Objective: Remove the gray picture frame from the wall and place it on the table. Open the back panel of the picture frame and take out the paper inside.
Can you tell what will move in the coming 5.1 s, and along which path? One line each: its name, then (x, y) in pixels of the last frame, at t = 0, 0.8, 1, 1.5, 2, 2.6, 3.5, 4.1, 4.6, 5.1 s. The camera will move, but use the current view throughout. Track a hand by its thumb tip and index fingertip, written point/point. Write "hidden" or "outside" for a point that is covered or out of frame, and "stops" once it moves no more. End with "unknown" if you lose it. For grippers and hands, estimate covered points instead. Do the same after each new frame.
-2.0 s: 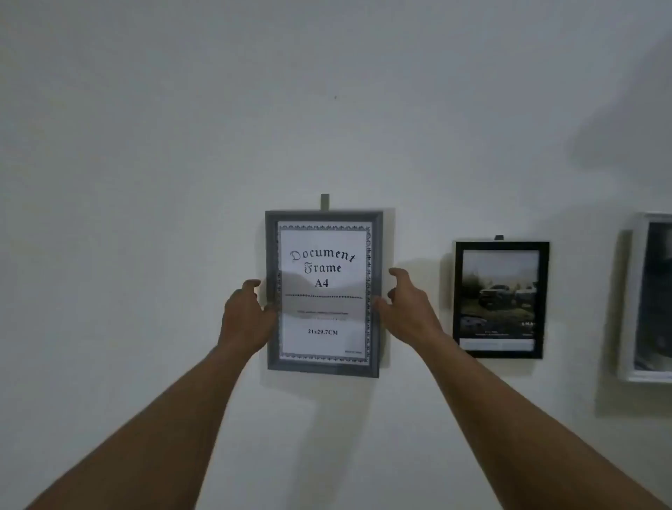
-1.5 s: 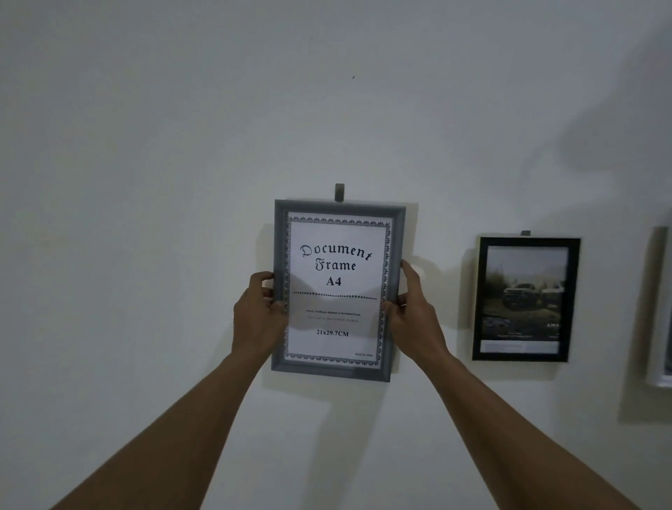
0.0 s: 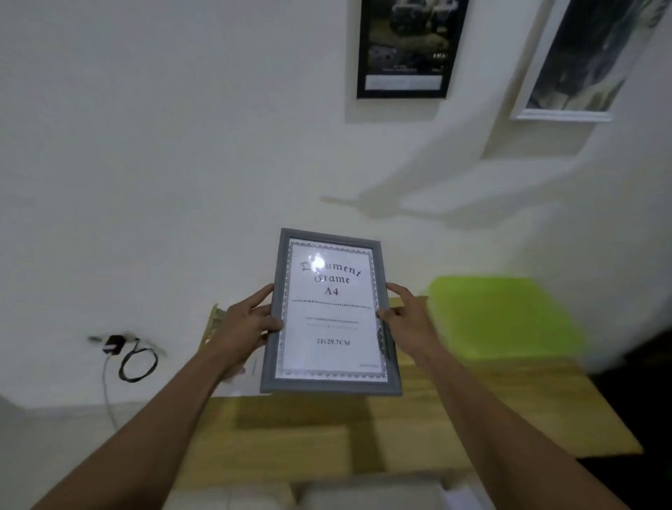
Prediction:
gray picture frame: (331, 312) (365, 346) (379, 337) (370, 371) (361, 368) (358, 373) stops
stained brown backing board: hidden hidden (373, 324) (371, 371) (361, 367) (361, 374) (359, 373) (357, 371) (361, 368) (357, 355)
"Document Frame A4" paper: (331, 310) (366, 364) (376, 343) (394, 303) (387, 314) (383, 318) stops
left hand: (279, 330)/(276, 285) (366, 366)/(355, 325) (396, 369)/(377, 332) (340, 373)/(321, 355) (333, 365)/(325, 347) (348, 438)/(313, 382) (352, 427)/(314, 374) (348, 436)/(311, 374) (342, 388)/(323, 372) (336, 361)/(318, 332)
right hand: (384, 312)/(384, 288) (356, 315)/(371, 281) (377, 312)/(383, 279) (403, 342)/(405, 314) (390, 355)/(394, 331) (377, 351)/(386, 326) (384, 348)/(382, 328) (385, 349)/(381, 328) (391, 344)/(385, 325) (383, 334)/(390, 318)

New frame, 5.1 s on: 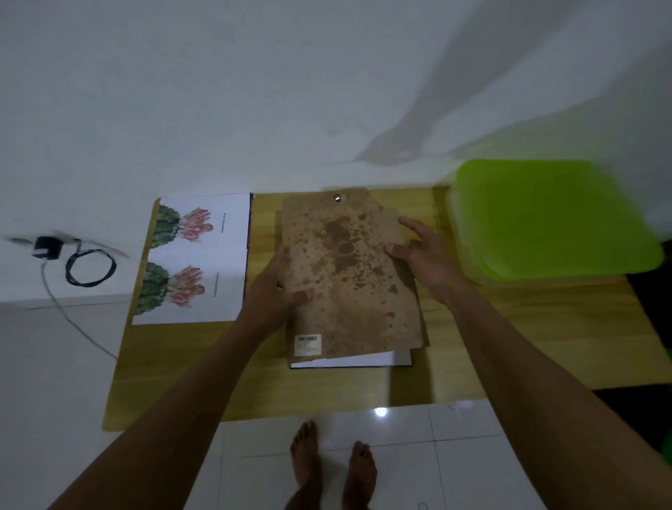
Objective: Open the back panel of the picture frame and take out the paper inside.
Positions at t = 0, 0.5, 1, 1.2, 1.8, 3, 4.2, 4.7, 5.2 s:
gray picture frame: (346, 289) (346, 289) (346, 289) (346, 289) (346, 289) (346, 289) (357, 281) (353, 278) (351, 272)
stained brown backing board: (348, 273) (449, 252) (536, 233) (536, 229) stops
"Document Frame A4" paper: (362, 360) (362, 360) (362, 360) (362, 360) (362, 360) (346, 288) (356, 282) (361, 275) (355, 270)
left hand: (318, 287)/(292, 243) (404, 253)/(388, 202) (507, 236)/(487, 196) (516, 232)/(489, 197) (485, 240)/(459, 213) (316, 313)/(289, 281) (303, 301)/(297, 273) (300, 285)/(294, 269) (301, 303)/(299, 278)
right hand: (387, 245)/(397, 219) (497, 242)/(514, 207) (577, 228)/(583, 216) (576, 227)/(579, 217) (554, 221)/(550, 214) (372, 300)/(387, 272) (390, 270)/(391, 243) (404, 277)/(405, 246) (398, 262)/(395, 234)

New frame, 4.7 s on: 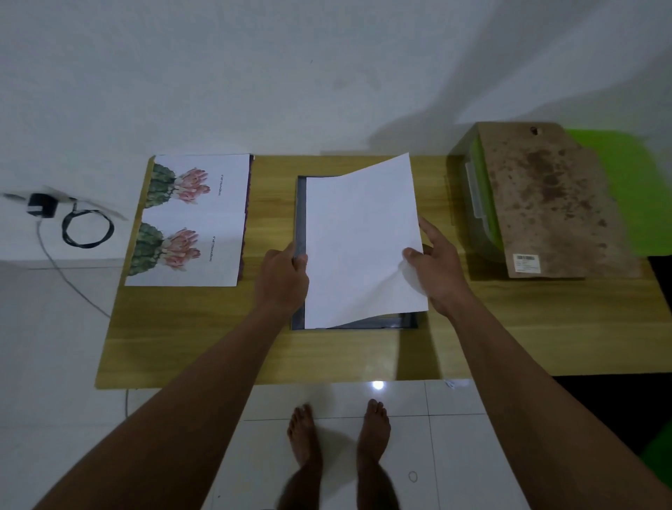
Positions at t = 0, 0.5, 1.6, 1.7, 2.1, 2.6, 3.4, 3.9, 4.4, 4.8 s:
"Document Frame A4" paper: (362, 244) (357, 238) (348, 240) (349, 240) (349, 252) (338, 236) (389, 308) (448, 373) (489, 356) (486, 346)
left hand: (298, 254)/(293, 238) (298, 273)/(297, 248) (306, 258)/(297, 264) (304, 259)/(294, 258) (296, 248)/(287, 233) (318, 227)/(326, 200) (342, 286)/(335, 240) (408, 349)/(421, 303) (446, 341)/(452, 294) (454, 347)/(443, 315)
right hand: (409, 250)/(412, 217) (403, 233)/(402, 203) (391, 239)/(399, 215) (391, 237)/(400, 214) (394, 245)/(401, 216) (345, 156)/(359, 173) (458, 270)/(469, 231) (507, 355)/(517, 323) (541, 340)/(545, 320) (530, 335)/(536, 310)

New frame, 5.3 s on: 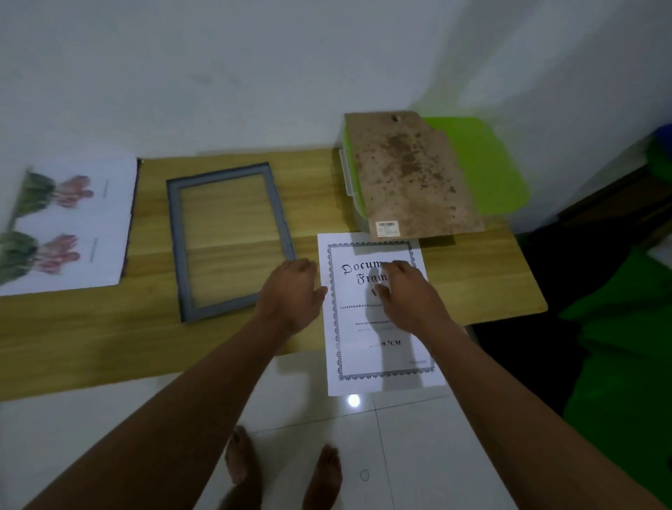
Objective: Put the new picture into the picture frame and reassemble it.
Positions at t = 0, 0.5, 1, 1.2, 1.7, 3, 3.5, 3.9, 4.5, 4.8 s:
pink cactus flower picture: (61, 224) (61, 224) (61, 224) (66, 226) (76, 228) (62, 202) (61, 178) (144, 198) (246, 254) (251, 248)
left hand: (322, 289)/(311, 278) (121, 241)/(112, 226) (33, 256)/(17, 251) (40, 259)/(14, 245) (41, 247)/(9, 230) outside outside (12, 151)/(10, 135) (177, 236)/(163, 208) (193, 233)/(179, 217)
right hand: (380, 283)/(383, 264) (195, 222)/(204, 202) (94, 235)/(122, 226) (91, 236)/(122, 222) (92, 234)/(122, 220) (97, 202)/(108, 192) outside (120, 139)/(119, 132) (249, 202)/(253, 187) (253, 198)/(267, 178)

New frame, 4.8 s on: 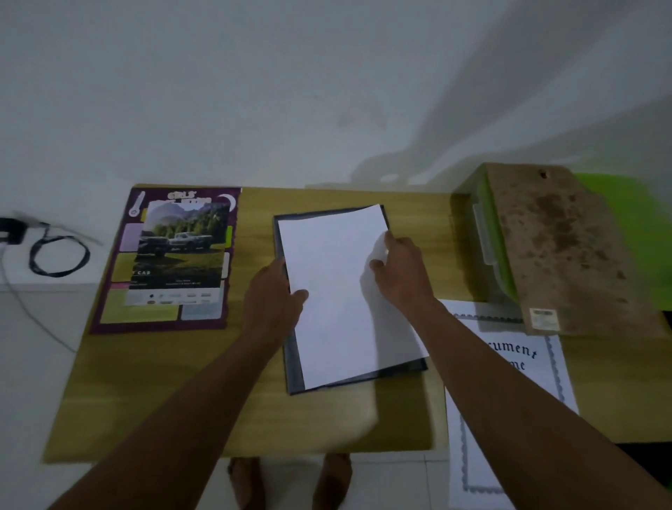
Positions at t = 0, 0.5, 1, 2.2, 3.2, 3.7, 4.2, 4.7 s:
stained brown backing board: (567, 248) (567, 248) (567, 248) (509, 246) (388, 262) (344, 280) (338, 290) (339, 294)
pink cactus flower picture: (345, 295) (347, 296) (343, 293) (383, 221) stops
left hand: (310, 290)/(295, 268) (312, 295)/(296, 264) (306, 290)/(296, 260) (542, 262)/(517, 232) (374, 288)/(349, 239) (305, 303)/(290, 264) (299, 305)/(295, 279) (297, 306)/(287, 278)
right hand: (376, 256)/(390, 231) (369, 285)/(385, 262) (368, 285)/(388, 254) (628, 267)/(644, 259) (453, 287)/(480, 245) (373, 306)/(400, 269) (374, 305)/(397, 280) (372, 309)/(398, 264)

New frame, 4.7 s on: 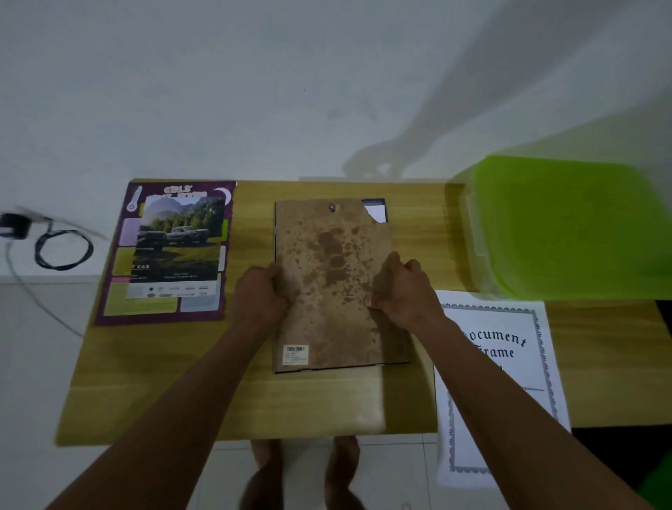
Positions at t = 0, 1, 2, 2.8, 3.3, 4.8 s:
gray picture frame: (336, 283) (336, 283) (336, 283) (336, 283) (336, 283) (323, 257)
stained brown backing board: (336, 284) (336, 283) (334, 284) (332, 281) (333, 282) (324, 260)
left hand: (290, 298)/(281, 271) (315, 313)/(296, 252) (280, 339)/(275, 251) (296, 317)/(292, 237) (293, 315)/(295, 243) (298, 326)/(277, 236)
right hand: (364, 300)/(390, 256) (353, 324)/(361, 247) (342, 296)/(348, 220) (324, 266)/(323, 216) (346, 291)/(362, 237) (349, 267)/(367, 240)

